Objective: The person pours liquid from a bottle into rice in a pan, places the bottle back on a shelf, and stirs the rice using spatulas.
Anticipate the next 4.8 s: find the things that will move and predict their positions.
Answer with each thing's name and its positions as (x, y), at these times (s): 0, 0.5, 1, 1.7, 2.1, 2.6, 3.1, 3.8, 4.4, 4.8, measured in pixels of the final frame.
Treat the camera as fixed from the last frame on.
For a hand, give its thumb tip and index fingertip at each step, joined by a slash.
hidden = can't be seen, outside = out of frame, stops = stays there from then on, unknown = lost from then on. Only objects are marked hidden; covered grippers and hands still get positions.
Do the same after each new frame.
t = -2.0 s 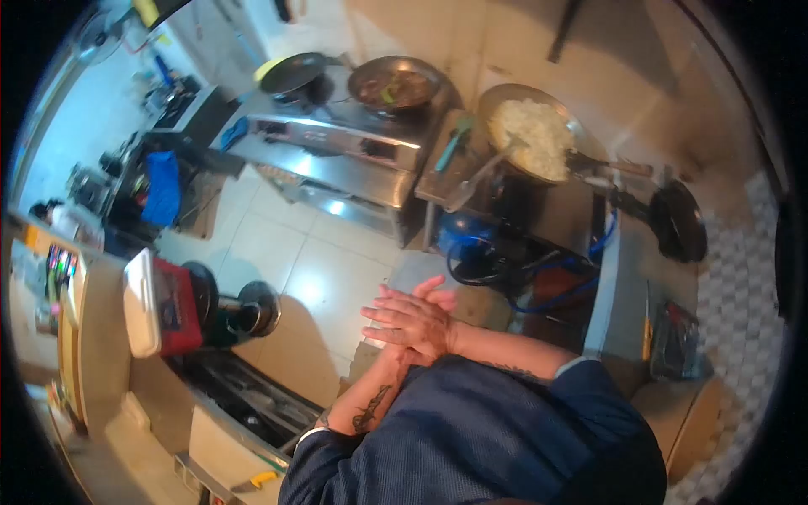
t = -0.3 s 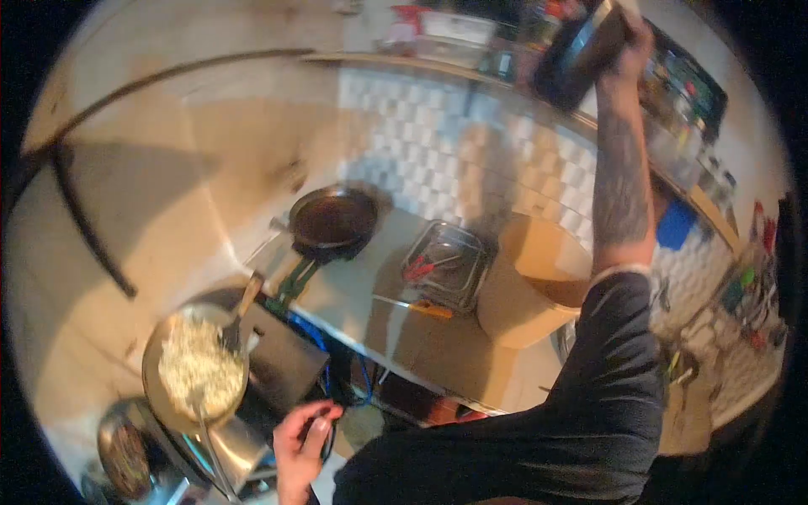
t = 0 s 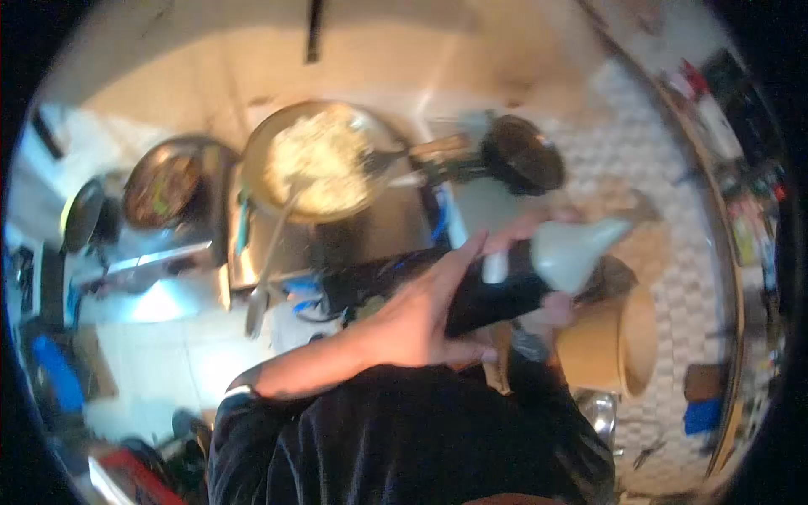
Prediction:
squeeze bottle of dark sauce: (530, 271) (395, 246) (247, 203) (253, 136) (262, 147) (237, 161) (278, 163) (316, 140) (727, 234) (778, 245)
left hand: (484, 342)/(478, 234) (415, 295)/(365, 246) (270, 237)/(230, 204) (233, 161)/(246, 125) (246, 165)/(262, 131) (221, 187)/(227, 149) (272, 184)/(276, 153) (337, 146)/(317, 121) (630, 243)/(637, 168) (543, 252)/(540, 221)
right hand: (553, 300)/(566, 200) (404, 163)/(391, 177) (458, 272)/(426, 229) (483, 272)/(469, 250) (474, 269)/(466, 245) (469, 276)/(459, 250) (469, 279)/(457, 250) (397, 238)/(402, 184) (693, 223)/(725, 216) unknown

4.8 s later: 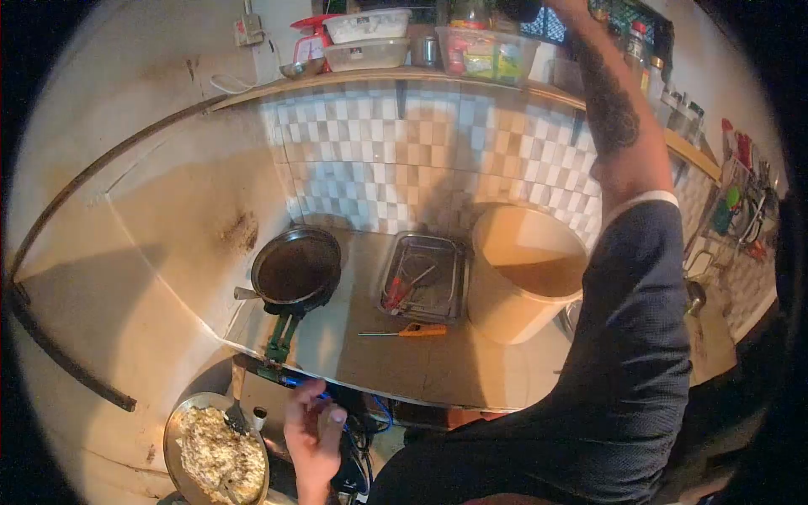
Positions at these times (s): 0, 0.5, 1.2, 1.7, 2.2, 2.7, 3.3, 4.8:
long metal spatula: (230, 494) (230, 494) (230, 494) outside outside (185, 503) outside outside
black slotted spatula with wooden handle: (237, 394) (237, 394) (237, 394) (229, 393) (192, 384) (189, 397) (182, 399) (177, 406)
left hand: (343, 413)/(317, 385) (253, 504)/(250, 495) outside outside outside (192, 501)/outside outside outside
right hand: outside (509, 27)/(515, 23) (302, 319)/(291, 309) (223, 384)/(224, 381) (184, 386)/(190, 377) (182, 401)/(182, 402) (176, 401)/(174, 397) (175, 408)/(172, 408)

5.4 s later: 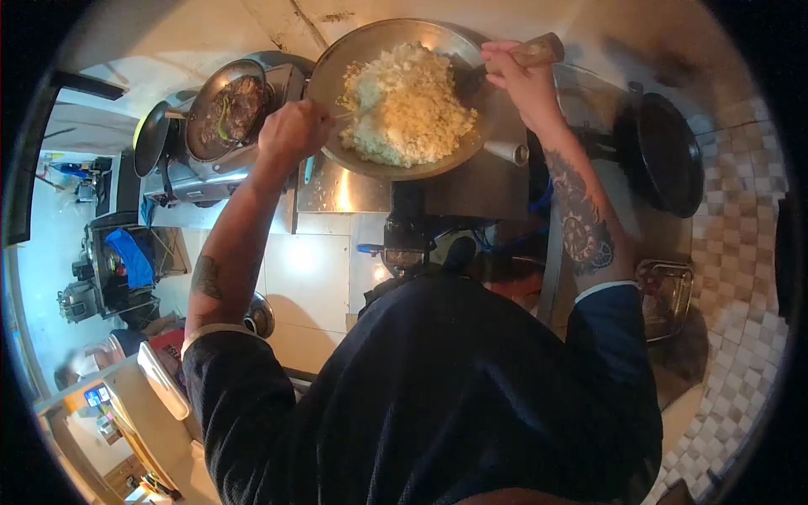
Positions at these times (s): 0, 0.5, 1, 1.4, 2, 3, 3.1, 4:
long metal spatula: (316, 125) (266, 76) (283, 129) (305, 102) (236, 86) (282, 89) (311, 100) (325, 130)
black slotted spatula with wooden handle: (497, 66) (491, 44) (507, 81) (508, 66) (511, 56) (500, 59) (492, 58) (511, 81)
left hand: (332, 120)/(320, 120) (280, 67)/(273, 67) (298, 130)/(289, 123) (307, 104)/(299, 102) (248, 81)/(244, 79) (272, 90)/(256, 94) (300, 99)/(288, 102) (330, 134)/(320, 132)
right hand: (493, 53)/(483, 49) (490, 64)/(483, 43) (503, 63)/(494, 64) (505, 51)/(500, 45) (504, 45)/(503, 43) (491, 55)/(489, 49) (479, 50)/(477, 46) (496, 70)/(491, 69)

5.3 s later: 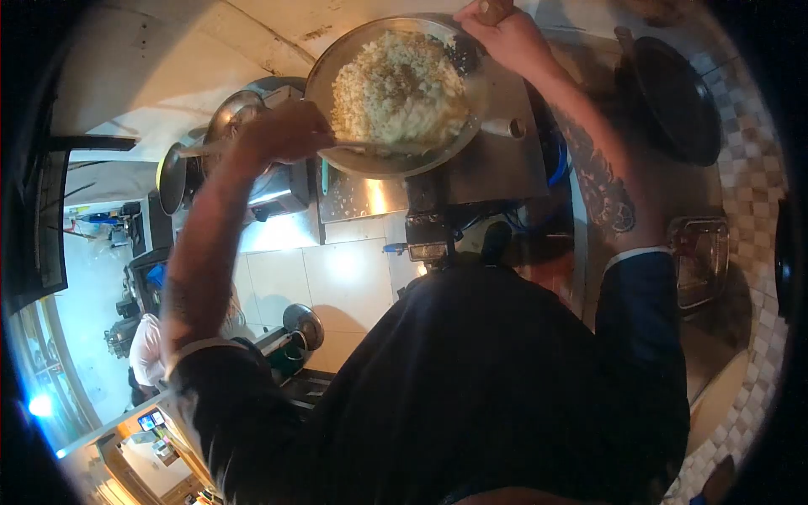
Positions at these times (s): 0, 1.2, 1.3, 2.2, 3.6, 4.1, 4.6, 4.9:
long metal spatula: (316, 143) (296, 150) (303, 170) (342, 123) (308, 130) (252, 96) (299, 133) (264, 106)
black slotted spatula with wooden handle: (477, 32) (474, 27) (478, 27) (463, 55) (462, 41) (471, 29) (474, 41) (443, 25)
left hand: (330, 141)/(318, 138) (269, 185)/(277, 157) (283, 201)/(293, 175) (332, 136)/(343, 116) (321, 123)/(322, 122) (256, 93)/(255, 88) (313, 127)/(308, 127) (277, 101)/(275, 95)
right hand: (460, 36)/(453, 15) (462, 17)/(457, 13) (464, 17)/(459, 16) (457, 54)/(448, 44) (442, 36)/(437, 31) (449, 17)/(448, 13) (464, 34)/(452, 35) (429, 23)/(422, 19)

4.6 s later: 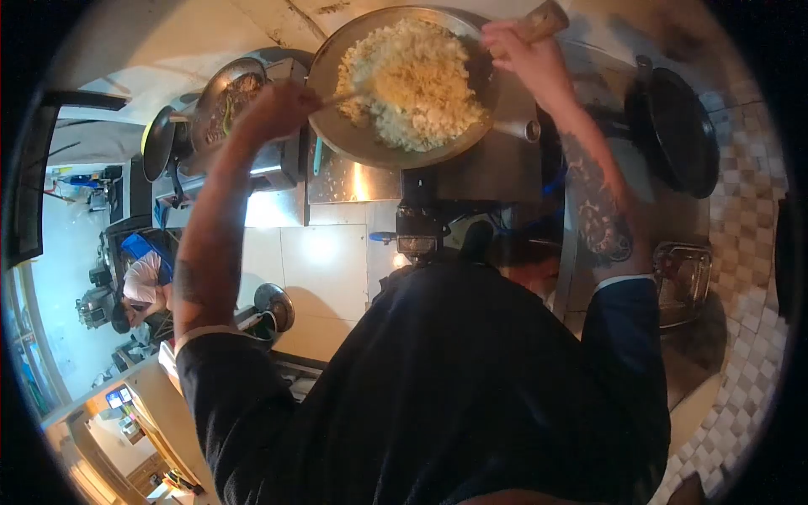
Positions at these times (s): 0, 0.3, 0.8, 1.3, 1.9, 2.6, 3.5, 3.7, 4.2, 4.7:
long metal spatula: (303, 107) (274, 74) (297, 109) (271, 81) (318, 92) (313, 88) (294, 106) (281, 88) (256, 115) (323, 124)
black slotted spatula with wooden handle: (505, 43) (482, 22) (484, 36) (485, 15) (473, 31) (467, 29) (498, 42) (466, 16) (496, 37) (491, 16)
left hand: (319, 104)/(313, 103) (289, 70)/(288, 64) (317, 106)/(312, 105) (283, 77)/(279, 79) (319, 94)/(316, 94) (319, 84)/(318, 84) (323, 102)/(319, 97) (300, 87)/(295, 83) (264, 107)/(264, 97) (329, 121)/(325, 129)
right hand: (497, 35)/(483, 33) (468, 17)/(460, 12) (471, 25)/(466, 26) (475, 10)/(464, 4) (459, 21)/(455, 20) (454, 17)/(453, 15) (487, 27)/(478, 28) outside (485, 14)/(483, 17) (479, 1)/(465, 2)

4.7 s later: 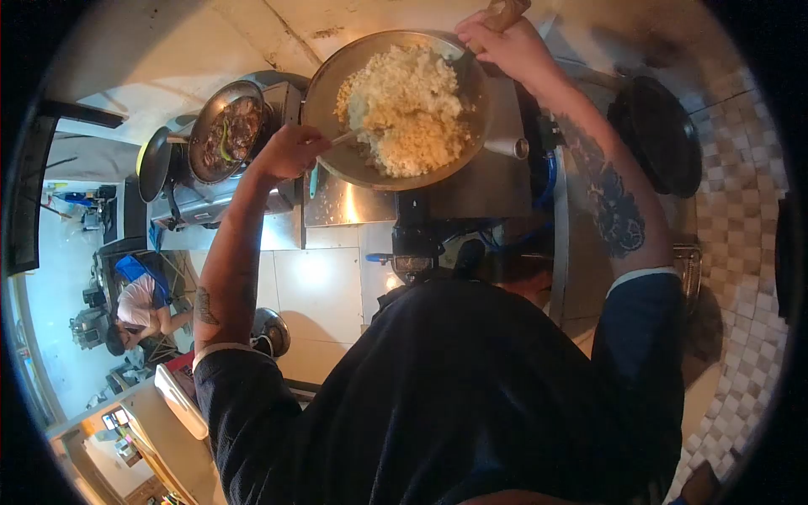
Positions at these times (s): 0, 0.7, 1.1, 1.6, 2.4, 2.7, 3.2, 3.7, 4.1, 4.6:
long metal spatula: (322, 146) (295, 154) (344, 154) (300, 158) (333, 179) (320, 140) (322, 155) (316, 167) (326, 139) (264, 154)
black slotted spatula with wooden handle: (480, 40) (483, 61) (492, 61) (505, 55) (477, 57) (477, 64) (476, 69) (477, 64) (461, 56) (480, 51)
left hand: (328, 144)/(324, 151) (274, 146)/(257, 150) (341, 151)/(332, 158) (273, 188)/(287, 163) (319, 197)/(330, 173) (316, 147)/(322, 133) (313, 163)/(321, 147) (305, 181)/(313, 167) (312, 154)/(317, 138) (256, 156)/(265, 147)
right hand: (469, 27)/(456, 28) (480, 30)/(461, 31) (494, 30)/(464, 35) (498, 36)/(490, 29) (472, 46)/(469, 37) (467, 55)/(464, 46) (467, 62)/(465, 56) (464, 57)/(460, 56) (449, 56)/(450, 45) (467, 45)/(468, 38)

